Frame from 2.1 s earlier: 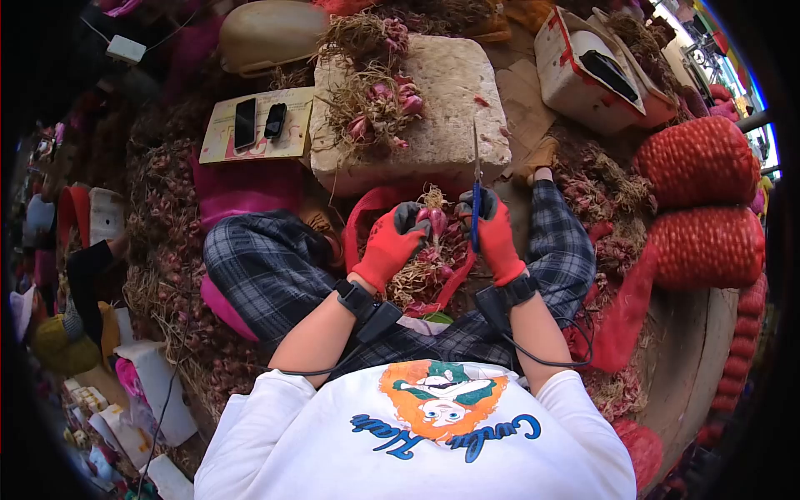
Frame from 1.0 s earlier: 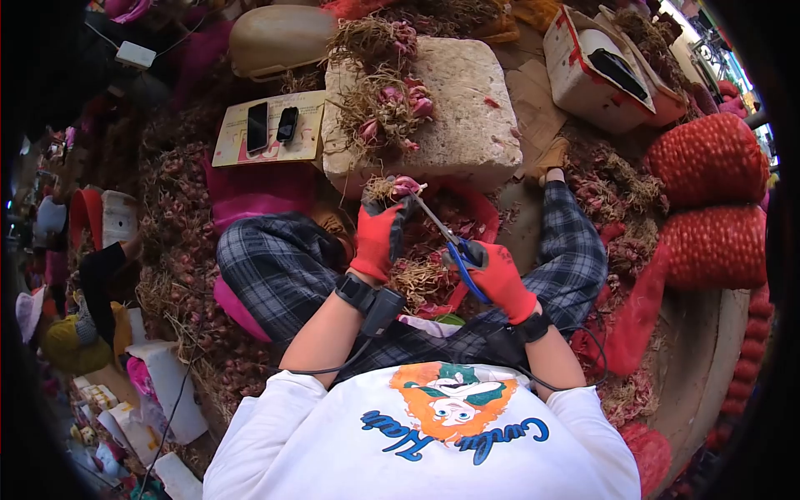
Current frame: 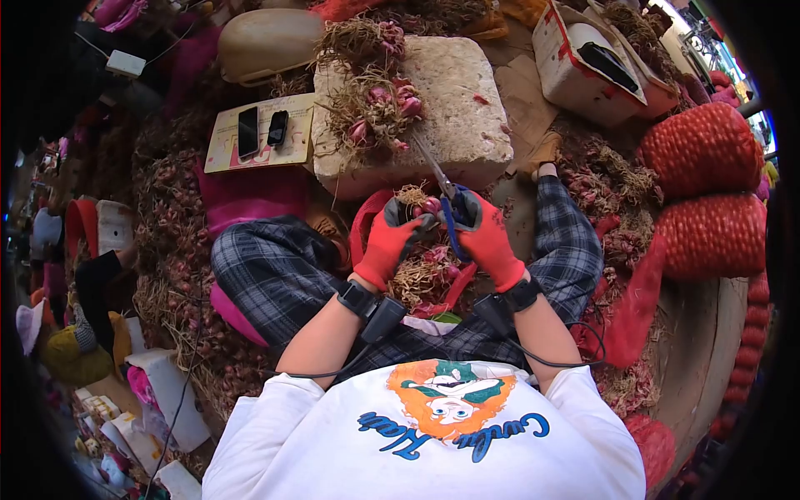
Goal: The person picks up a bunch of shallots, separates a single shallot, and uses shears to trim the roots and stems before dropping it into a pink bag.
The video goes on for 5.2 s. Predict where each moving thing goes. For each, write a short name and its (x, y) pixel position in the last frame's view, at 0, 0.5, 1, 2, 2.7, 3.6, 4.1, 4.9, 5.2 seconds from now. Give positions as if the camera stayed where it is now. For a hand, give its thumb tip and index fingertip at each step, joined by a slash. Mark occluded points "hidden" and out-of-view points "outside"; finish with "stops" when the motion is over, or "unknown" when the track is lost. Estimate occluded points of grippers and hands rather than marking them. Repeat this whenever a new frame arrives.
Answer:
blue-handled shears: (446, 190) (453, 195) (459, 195) (466, 234) (461, 186) (451, 195) (476, 190) (499, 198) (419, 220)
small pink shallot cluster: (421, 203) (423, 210) (418, 203) (416, 200) (438, 219) (427, 209) (443, 222) (430, 216) (427, 211)
left hand: (422, 215)/(419, 201) (425, 224)/(419, 214) (409, 207)/(415, 201) (407, 205)/(409, 201) (425, 224)/(434, 217) (424, 223)/(424, 209) (425, 223)/(436, 212) (426, 236)/(432, 215) (418, 230)/(427, 223)
right hand: (443, 219)/(446, 196) (444, 226)/(446, 208) (453, 217)/(457, 207) (467, 255)/(471, 243) (453, 213)/(453, 197) (449, 222)/(453, 201) (468, 229)/(463, 216) (482, 217)/(485, 206) (438, 236)/(438, 209)

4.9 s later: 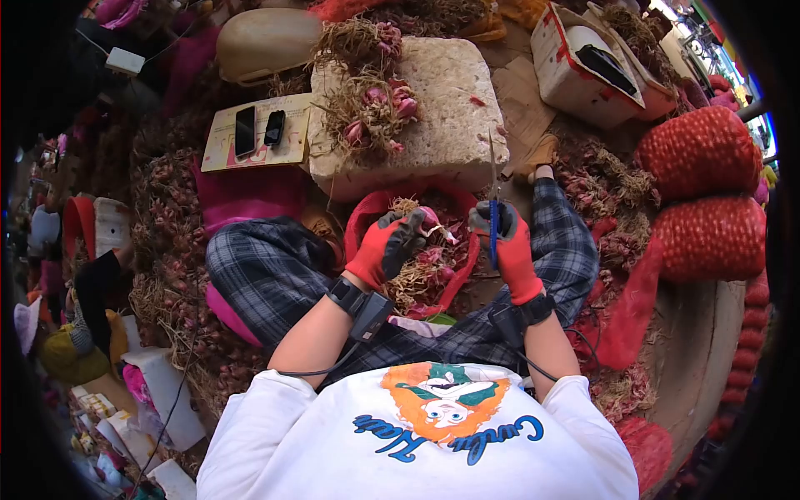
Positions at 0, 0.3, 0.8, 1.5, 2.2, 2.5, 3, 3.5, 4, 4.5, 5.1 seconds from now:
blue-handled shears: (494, 200) (413, 221) (465, 186) (466, 182) (465, 184) (449, 203) (468, 197) (459, 200) (468, 188) (467, 196) (439, 239)
small pink shallot cluster: (424, 217) (421, 213) (416, 204) (435, 214) (432, 215) (423, 220) (428, 219) (426, 219) (433, 221) (424, 227) (394, 206)
left hand: (420, 237)/(426, 216) (412, 232)/(422, 224) (412, 217)/(419, 207) (418, 216)/(435, 215) (424, 220)/(442, 206) (413, 225)/(427, 192) (423, 218)/(433, 199) (423, 216)/(431, 204) (427, 232)/(430, 198) (412, 206)/(435, 221) (380, 196)/(395, 196)
right hand: (476, 219)/(479, 208) (432, 237)/(432, 211) (437, 214)/(449, 198) (456, 222)/(454, 204) (445, 219)/(446, 201) (436, 234)/(437, 215) (444, 231)/(450, 208) (439, 226)/(446, 207) (447, 219)/(453, 201) (443, 229)/(445, 210) (430, 266)/(452, 241)

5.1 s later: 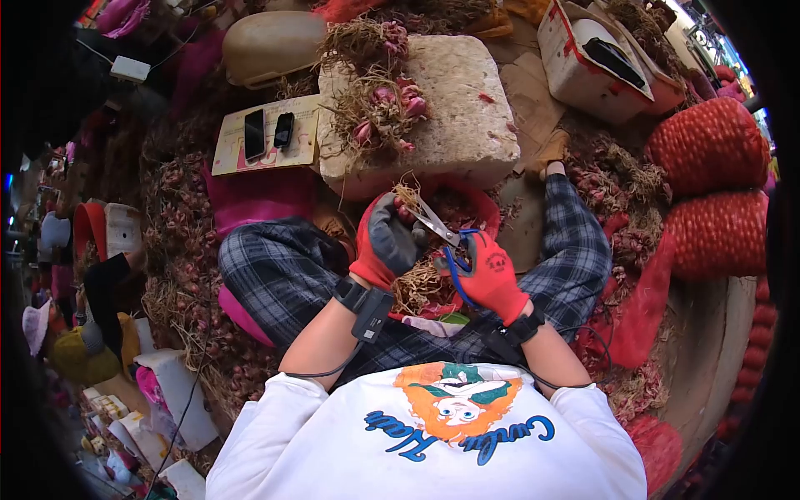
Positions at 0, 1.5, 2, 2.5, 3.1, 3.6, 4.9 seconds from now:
blue-handled shears: (451, 239) (460, 246) (472, 245) (481, 244) (481, 250) (465, 231) (469, 199)
small pink shallot cluster: (405, 206) (424, 212) (424, 203) (425, 204) (422, 203) (428, 201) (428, 223)
left hand: (391, 196)/(406, 196) (411, 206)/(420, 205) (419, 206)/(424, 191) (425, 211)/(423, 186) (426, 219)/(423, 184) (425, 213)/(421, 175) (418, 212)/(437, 200)
right hand: (442, 265)/(464, 240) (455, 269)/(462, 262) (465, 268)/(480, 255) (475, 269)/(484, 257) (479, 273)/(484, 261) (463, 259)/(472, 239) (438, 232)/(442, 211)

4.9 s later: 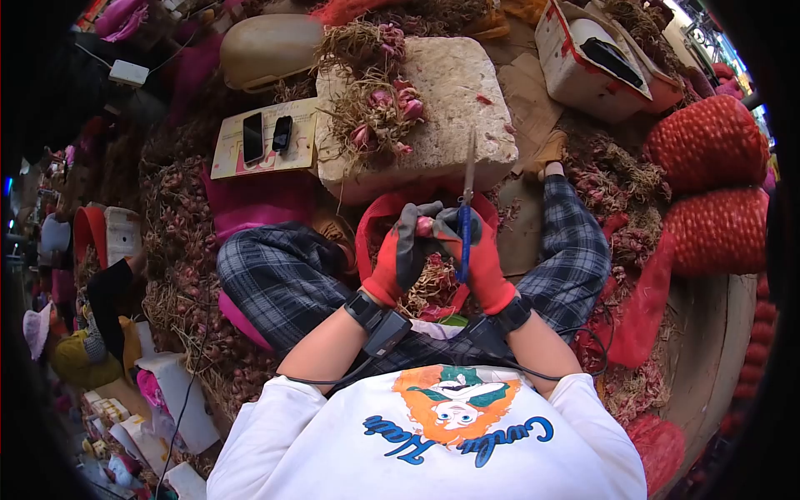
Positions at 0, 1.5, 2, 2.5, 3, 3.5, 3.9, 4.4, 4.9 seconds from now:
blue-handled shears: (466, 203) (438, 223) (487, 194) (463, 207) (476, 192) (448, 202) (425, 211) (470, 204) (471, 229)
small pink shallot cluster: (425, 226) (417, 227) (439, 218) (435, 219) (438, 227) (411, 224) (408, 224) (434, 241) (414, 226)
left hand: (416, 216)/(434, 204) (419, 213)/(422, 192) (418, 208)/(432, 205) (429, 219)/(433, 220) (429, 219)/(436, 212) (395, 209)/(406, 203) (410, 220)/(417, 216) (421, 232)/(429, 225) (392, 215)/(406, 204)
right hand: (435, 236)/(439, 215) (422, 249)/(430, 227) (462, 221)/(452, 208) (442, 239)/(444, 217) (460, 218)/(455, 208) (431, 229)/(430, 210) (429, 234)/(429, 214) (457, 231)/(460, 217) (457, 252)/(447, 247)

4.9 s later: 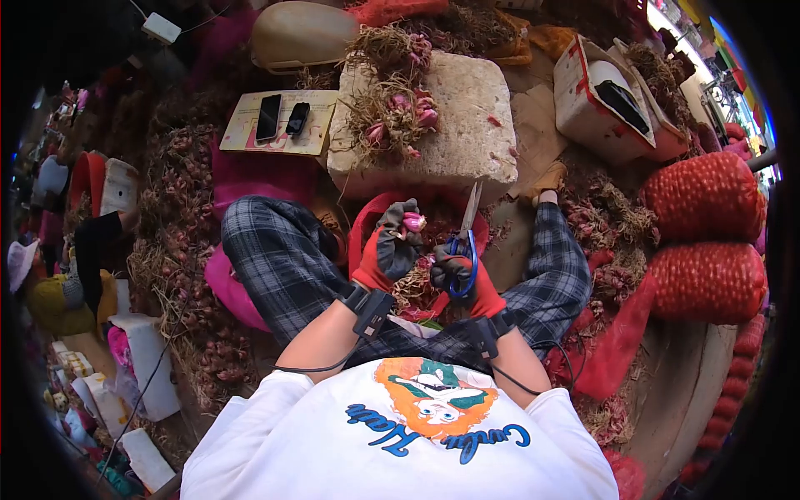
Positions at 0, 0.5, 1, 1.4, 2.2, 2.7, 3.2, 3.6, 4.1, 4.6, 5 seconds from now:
blue-handled shears: (464, 235) (445, 248) (452, 252) (457, 266) (447, 282) (444, 282) (452, 269) (488, 230) (512, 181) (466, 148) (425, 152)
small pink shallot cluster: (412, 222) (409, 215) (413, 223) (410, 237) hidden hidden hidden (194, 213) hidden hidden hidden
left hand: (394, 209)/(409, 202) (390, 204)/(407, 199) (399, 205)/(420, 205) (405, 238)/(430, 223) (413, 252)/(417, 263) (405, 262)/(408, 280) (408, 248)/(408, 256) (174, 205)/(197, 196) (208, 182)/(207, 171) (390, 153)/(373, 136) (374, 131)/(368, 131)
right hand: (448, 255)/(439, 249) (429, 273)/(450, 260) (449, 276)/(452, 266) (450, 292)/(466, 273) (443, 306)/(462, 287) (447, 306)/(462, 277) (458, 289)/(467, 270) (483, 249)/(481, 242) (501, 184)/(488, 191) (470, 163)/(459, 166) (431, 159)/(422, 167)

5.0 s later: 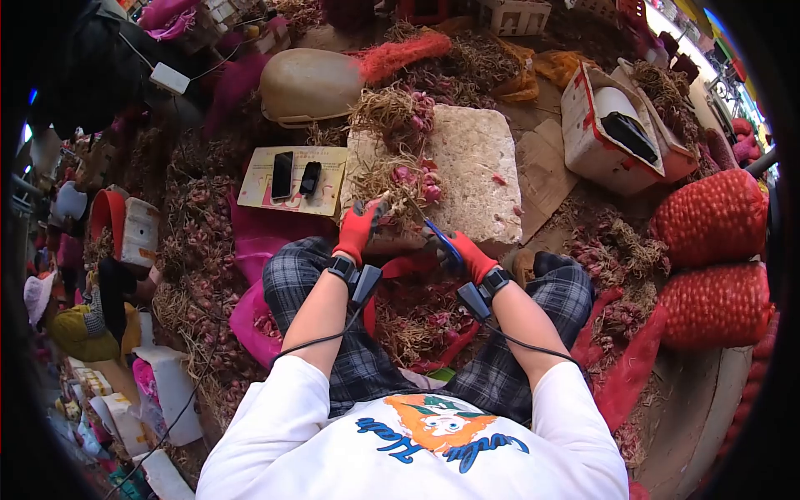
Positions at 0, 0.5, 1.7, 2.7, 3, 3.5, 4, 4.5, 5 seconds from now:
blue-handled shears: (429, 225) (415, 222) (413, 226) (468, 263) (443, 277) (461, 265) (452, 325) (449, 336) (449, 329)
single shallot with dry roots: (378, 207) (384, 213) (376, 216) (437, 296) (432, 298) (429, 310) (413, 286) stops
left hand: (380, 206)/(375, 203) (388, 216)/(381, 206) (363, 201)/(386, 209) (438, 310)/(444, 291) (442, 321)/(433, 287) (425, 283)/(423, 303) (399, 264)/(399, 284) (389, 266)/(395, 286) (401, 269)/(408, 285)
right hand: (435, 233)/(427, 239) (420, 229)/(413, 254) (419, 238)/(417, 252) (458, 291)/(458, 285) (442, 307)/(444, 293) (452, 299)/(452, 288) (450, 348)/(465, 327) (447, 359)/(456, 345) (445, 355)/(460, 335)

